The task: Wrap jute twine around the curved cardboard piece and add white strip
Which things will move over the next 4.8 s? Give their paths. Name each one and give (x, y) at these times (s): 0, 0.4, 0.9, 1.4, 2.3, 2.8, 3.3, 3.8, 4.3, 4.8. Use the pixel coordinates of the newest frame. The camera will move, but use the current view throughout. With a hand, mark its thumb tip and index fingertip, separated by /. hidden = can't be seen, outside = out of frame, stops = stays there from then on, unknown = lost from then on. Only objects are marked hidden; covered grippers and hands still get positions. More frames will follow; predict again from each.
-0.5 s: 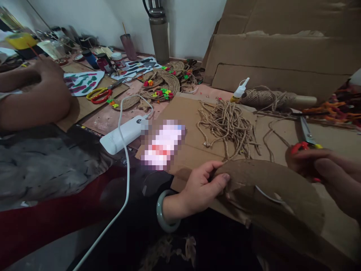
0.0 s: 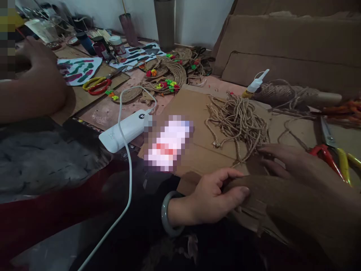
curved cardboard piece: (282, 197) (293, 210) (289, 204) (289, 200) (281, 178) (293, 179) (295, 190) (291, 197) (322, 218) (316, 221)
white glue bottle: (253, 87) (253, 87) (253, 87) (253, 87) (253, 87) (253, 87) (252, 85) (283, 129) (278, 171) (279, 178)
jute twine strand: (288, 129) (285, 134) (312, 133) outside (274, 158) (284, 127) hidden hidden hidden (342, 131)
left hand: (250, 192)/(246, 180) (248, 193)/(245, 188) (248, 188)/(243, 186) (253, 187)/(243, 182) (252, 174)/(241, 161) (252, 171)/(242, 168) (246, 175)/(244, 172) (248, 177)/(252, 181) (274, 189)/(271, 187) (278, 197)/(277, 195)
right hand: (262, 160)/(257, 150) (290, 144)/(283, 136) outside/(357, 140) unknown

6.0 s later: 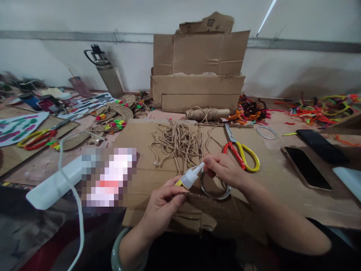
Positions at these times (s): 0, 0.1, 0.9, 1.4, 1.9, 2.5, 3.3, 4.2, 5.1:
curved cardboard piece: (213, 201) (213, 201) (213, 205) (213, 206) (214, 208) (211, 205) (222, 221) (219, 220) (211, 231)
white glue bottle: (188, 179) (188, 179) (189, 181) (189, 182) (191, 183) (190, 183) (188, 192) (183, 190) (184, 193)
left hand: (185, 195)/(190, 195) (186, 194)/(192, 196) (185, 195)/(191, 197) (184, 196)/(189, 197) (186, 198)/(192, 200) (184, 196)/(187, 196) (201, 212)/(208, 211) (194, 210)/(200, 210) (191, 220)/(197, 217)
right hand: (203, 156)/(208, 173) (200, 160)/(207, 173) (206, 166)/(202, 171) (205, 169)/(200, 172) (204, 165)/(213, 179) (203, 168)/(200, 172) (195, 179)/(197, 185) (200, 166)/(192, 160) (192, 203)/(183, 193)

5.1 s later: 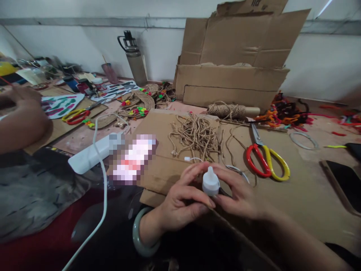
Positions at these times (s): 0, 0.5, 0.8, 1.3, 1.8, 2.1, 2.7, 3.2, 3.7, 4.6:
curved cardboard piece: (232, 228) (225, 203) (217, 188) (207, 177) (210, 191) (209, 194) (207, 196) (208, 196) (208, 194) (210, 205)
white glue bottle: (210, 184) (237, 168) (280, 146) (238, 180) (231, 183) (224, 182) (218, 183) (219, 184) (223, 185) (219, 188)
left hand: (210, 212)/(216, 211) (204, 186)/(208, 187) (195, 173)/(187, 165) (185, 166)/(176, 163) (188, 170)/(192, 178) (192, 172)/(196, 183) (193, 174)/(197, 183) (194, 174)/(197, 185) stops
right hand: (210, 197)/(202, 185) (231, 176)/(225, 163) (274, 154)/(272, 142) (231, 183)/(230, 171) (221, 187)/(225, 174) (217, 187)/(219, 172) (209, 188)/(212, 172) (211, 187)/(213, 177) (215, 186)/(218, 179) (203, 194)/(206, 175)

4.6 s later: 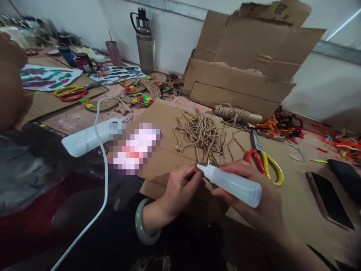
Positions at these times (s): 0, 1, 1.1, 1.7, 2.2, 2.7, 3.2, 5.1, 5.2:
curved cardboard piece: (215, 202) (217, 195) (217, 195) (217, 196) (217, 196) (219, 191) (220, 192) (221, 188) (220, 186)
white glue bottle: (234, 186) (239, 186) (239, 186) (239, 186) (239, 187) (241, 178) (242, 175) (252, 177) (255, 175)
right hand: (214, 191)/(220, 172) (223, 186)/(229, 172) (224, 186)/(229, 175) (223, 184)/(229, 177) (223, 184)/(228, 179) (225, 183)/(230, 169) (231, 185)/(233, 164) (246, 182)/(248, 168) (249, 179)/(250, 166)

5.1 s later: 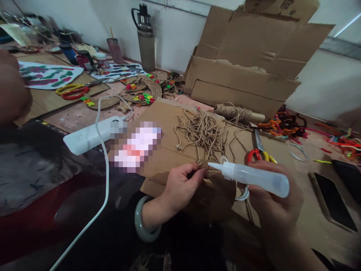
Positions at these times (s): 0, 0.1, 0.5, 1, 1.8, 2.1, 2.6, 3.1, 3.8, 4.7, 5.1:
curved cardboard piece: (222, 188) (221, 185) (220, 180) (212, 194) (210, 202) (212, 197) (213, 196) (213, 194) (213, 194) (211, 196) (212, 197)
white glue bottle: (254, 178) (256, 175) (253, 164) (244, 204) (236, 214) (243, 217) (240, 211) (243, 214) (243, 216) (238, 214) (239, 213)
left hand: (204, 170)/(203, 181) (203, 168)/(203, 178) (201, 165)/(202, 175) (205, 171)/(204, 179) (208, 178)/(207, 183) (206, 177)/(205, 185) (207, 177)/(207, 181) (206, 177)/(205, 185) stops
right hand: (248, 182)/(250, 168) (251, 179)/(252, 166) (246, 171)/(254, 160) (230, 204)/(243, 190) (220, 212)/(245, 203) (224, 213)/(247, 206) (227, 210)/(243, 204) (227, 210)/(243, 204) (229, 213)/(244, 206) (227, 212)/(240, 204) (228, 212)/(242, 203)

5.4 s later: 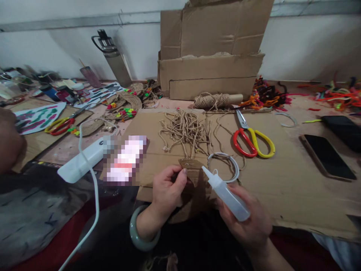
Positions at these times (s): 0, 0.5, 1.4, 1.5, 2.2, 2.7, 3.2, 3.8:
white glue bottle: (229, 197) (231, 196) (230, 196) (233, 198) (229, 196) (232, 190) (232, 194) (229, 196)
left hand: (186, 170)/(187, 175) (186, 170)/(186, 175) (187, 171)/(189, 175) (187, 171)/(188, 175) (188, 171)/(188, 175) (186, 167)/(188, 170) (201, 178)/(197, 192) (195, 177)/(189, 193)
right hand: (220, 198)/(227, 187) (222, 196)/(228, 185) (220, 198)/(228, 186) (222, 198)/(230, 187) (221, 198)/(227, 187) (230, 198)/(232, 182) (219, 198)/(228, 185) (220, 197)/(226, 188)

